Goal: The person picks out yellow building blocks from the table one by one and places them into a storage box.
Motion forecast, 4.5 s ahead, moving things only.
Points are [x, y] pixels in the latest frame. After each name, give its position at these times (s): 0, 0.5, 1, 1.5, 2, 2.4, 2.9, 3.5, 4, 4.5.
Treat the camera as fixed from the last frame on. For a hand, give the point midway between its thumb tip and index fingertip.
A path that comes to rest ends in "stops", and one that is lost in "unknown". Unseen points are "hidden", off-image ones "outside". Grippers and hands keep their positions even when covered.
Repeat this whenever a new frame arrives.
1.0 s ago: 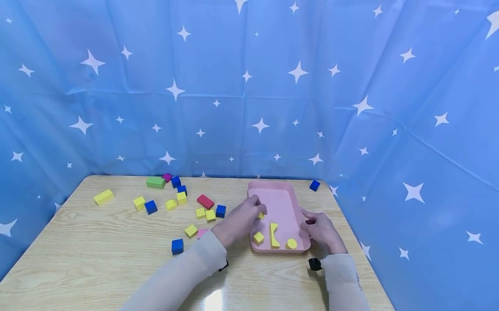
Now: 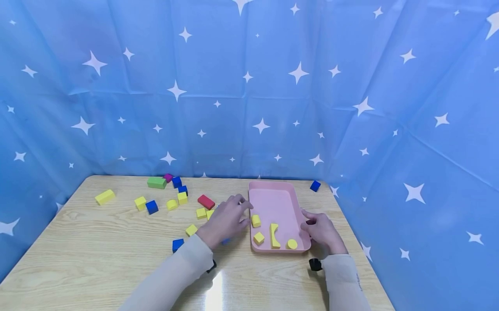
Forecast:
flat yellow square block: [201, 213] [201, 213] [201, 213] [202, 214] [201, 214] [202, 212] [204, 210] [218, 209] [237, 210] [260, 216]
left hand: [257, 214] [238, 211] [217, 214] [212, 215] [210, 217] [211, 215] [213, 212] [228, 212] [247, 213] [269, 220]

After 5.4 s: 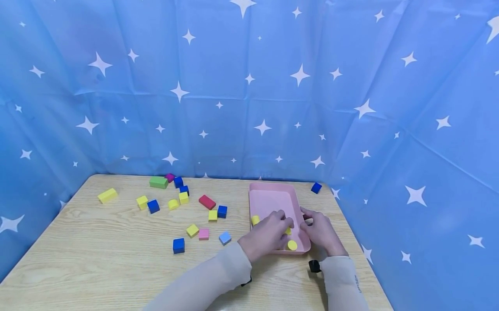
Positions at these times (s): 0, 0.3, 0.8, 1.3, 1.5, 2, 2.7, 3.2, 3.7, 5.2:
left hand: [296, 233] [295, 234] [283, 229] [266, 223] [258, 218] [236, 208] [226, 214] [223, 215] [221, 217] [222, 213]

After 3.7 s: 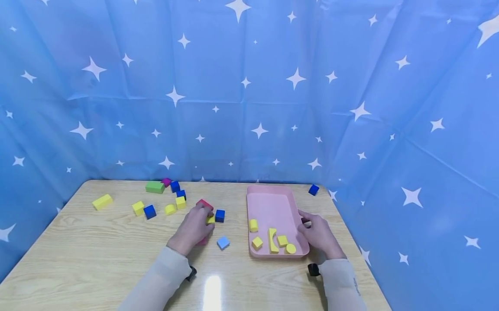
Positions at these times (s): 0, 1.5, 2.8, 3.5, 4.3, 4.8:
yellow cube block: [211, 219] [212, 215] [228, 217] [258, 220] [289, 220] [284, 230]
left hand: [218, 221] [220, 217] [238, 219] [268, 223] [296, 222] [293, 223]

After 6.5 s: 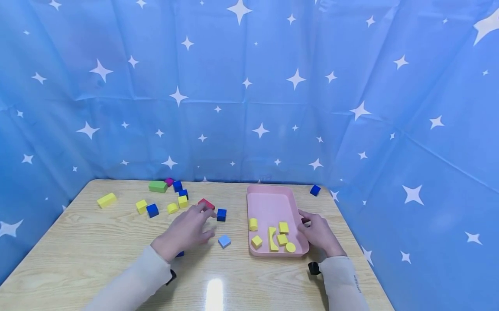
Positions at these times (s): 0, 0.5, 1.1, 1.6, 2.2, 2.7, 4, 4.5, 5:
flat yellow square block: hidden [192, 233] [191, 233] [192, 230] [202, 224] [218, 219] [266, 216] [272, 217] [271, 221]
left hand: [221, 227] [206, 235] [201, 239] [202, 235] [213, 229] [228, 224] [275, 221] [283, 223] [282, 222]

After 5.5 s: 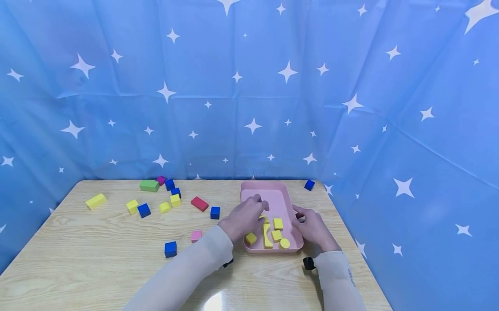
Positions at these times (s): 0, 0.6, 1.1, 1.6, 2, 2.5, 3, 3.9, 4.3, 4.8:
yellow half-round block: [165, 207] [165, 207] [165, 207] [165, 207] [165, 207] [165, 207] [167, 207] [167, 203] [171, 200] [184, 196]
left hand: [272, 217] [258, 211] [241, 203] [217, 199] [193, 199] [179, 203] [174, 208] [174, 204] [177, 201] [192, 197]

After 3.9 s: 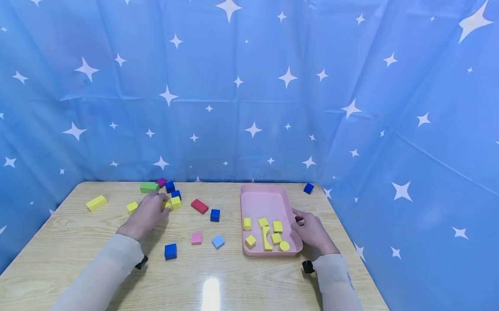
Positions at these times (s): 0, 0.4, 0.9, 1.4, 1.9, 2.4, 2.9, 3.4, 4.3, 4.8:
yellow half-round block: [168, 205] [172, 202] [184, 198] [204, 197] [224, 199] [243, 204] [252, 208] [251, 215] stops
left hand: [174, 206] [177, 203] [192, 200] [211, 198] [233, 200] [251, 205] [259, 209] [260, 207] [209, 200] [146, 201]

